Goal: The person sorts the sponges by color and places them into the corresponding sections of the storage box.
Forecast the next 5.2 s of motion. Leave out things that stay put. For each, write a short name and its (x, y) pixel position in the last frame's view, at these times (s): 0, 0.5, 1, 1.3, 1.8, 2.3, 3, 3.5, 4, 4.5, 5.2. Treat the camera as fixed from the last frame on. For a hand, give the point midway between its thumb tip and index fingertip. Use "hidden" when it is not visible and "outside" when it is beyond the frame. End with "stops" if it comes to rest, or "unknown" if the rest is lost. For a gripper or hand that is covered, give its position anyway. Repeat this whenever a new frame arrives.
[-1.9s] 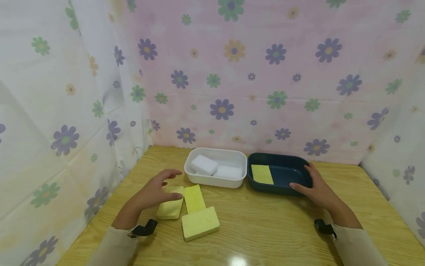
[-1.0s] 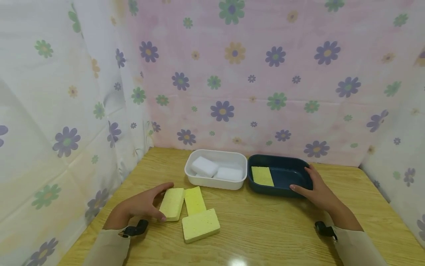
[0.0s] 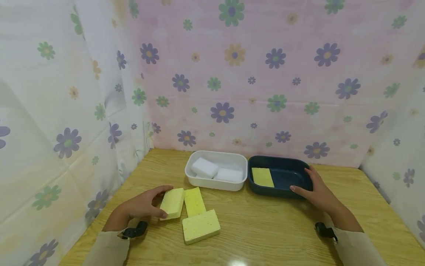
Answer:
thick pale yellow sponge: (172, 203) (173, 197) (174, 194) (174, 190) (175, 189) (177, 185) (191, 163) (203, 141) (221, 131) (240, 145) (258, 156)
left hand: (166, 199) (166, 194) (166, 191) (166, 188) (167, 186) (168, 181) (181, 163) (192, 143) (210, 132) (229, 143) (248, 156)

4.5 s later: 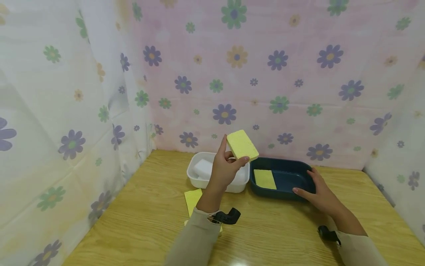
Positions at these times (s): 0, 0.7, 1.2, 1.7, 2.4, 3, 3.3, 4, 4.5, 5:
thick pale yellow sponge: (242, 146) (260, 157) (267, 161) (268, 165) (267, 175) (274, 179) stops
left hand: (232, 145) (250, 158) (253, 165) (254, 170) (254, 174) (261, 178) (267, 182) (261, 176) (237, 181) (208, 205)

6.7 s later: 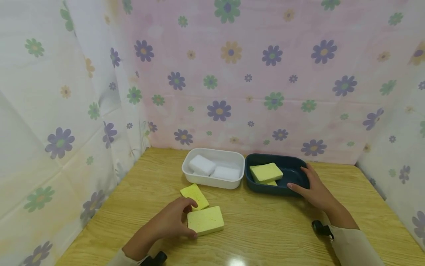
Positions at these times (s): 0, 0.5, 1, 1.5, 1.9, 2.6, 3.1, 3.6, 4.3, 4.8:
thick pale yellow sponge: (205, 221) (211, 221) (222, 221) (230, 221) (235, 220) (238, 219) (239, 219) (240, 218) stops
left hand: (194, 221) (199, 225) (210, 223) (217, 223) (223, 222) (225, 220) (227, 219) stops

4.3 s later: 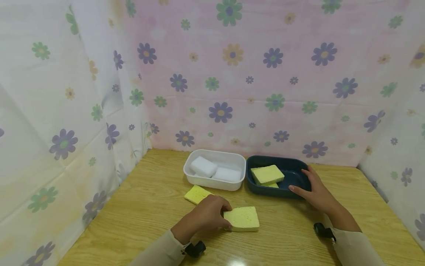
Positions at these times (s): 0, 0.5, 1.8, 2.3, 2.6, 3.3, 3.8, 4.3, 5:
thick pale yellow sponge: (242, 219) (244, 219) (259, 157) (264, 163) (266, 166) (270, 174) (269, 177) (270, 179) (278, 180)
left hand: (228, 220) (231, 220) (242, 162) (248, 169) (251, 172) (256, 179) (256, 181) (256, 181) (261, 185)

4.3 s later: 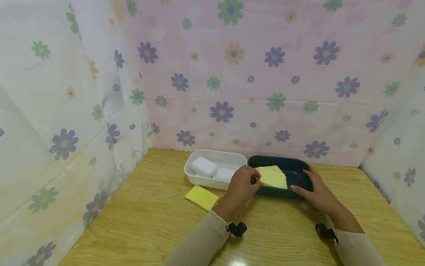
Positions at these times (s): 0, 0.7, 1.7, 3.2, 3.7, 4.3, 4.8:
thick pale yellow sponge: (271, 179) (280, 180) (284, 181) stops
left hand: (257, 181) (263, 185) (268, 190) (238, 190) (216, 186) (200, 186) (196, 194)

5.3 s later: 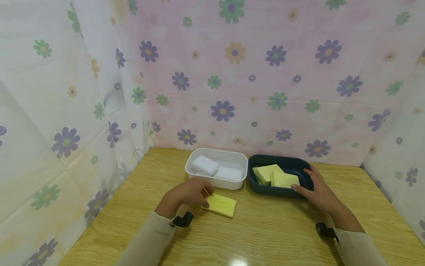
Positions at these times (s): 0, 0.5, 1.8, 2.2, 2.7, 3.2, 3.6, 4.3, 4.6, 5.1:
thin bright yellow sponge: (220, 205) (225, 206) (232, 202) (235, 197) (236, 193) (238, 189) (242, 189) (256, 180) (259, 180) (266, 178)
left hand: (207, 200) (211, 203) (218, 203) (218, 199) (219, 196) (222, 194) (226, 193) (239, 184) (243, 183) (252, 181)

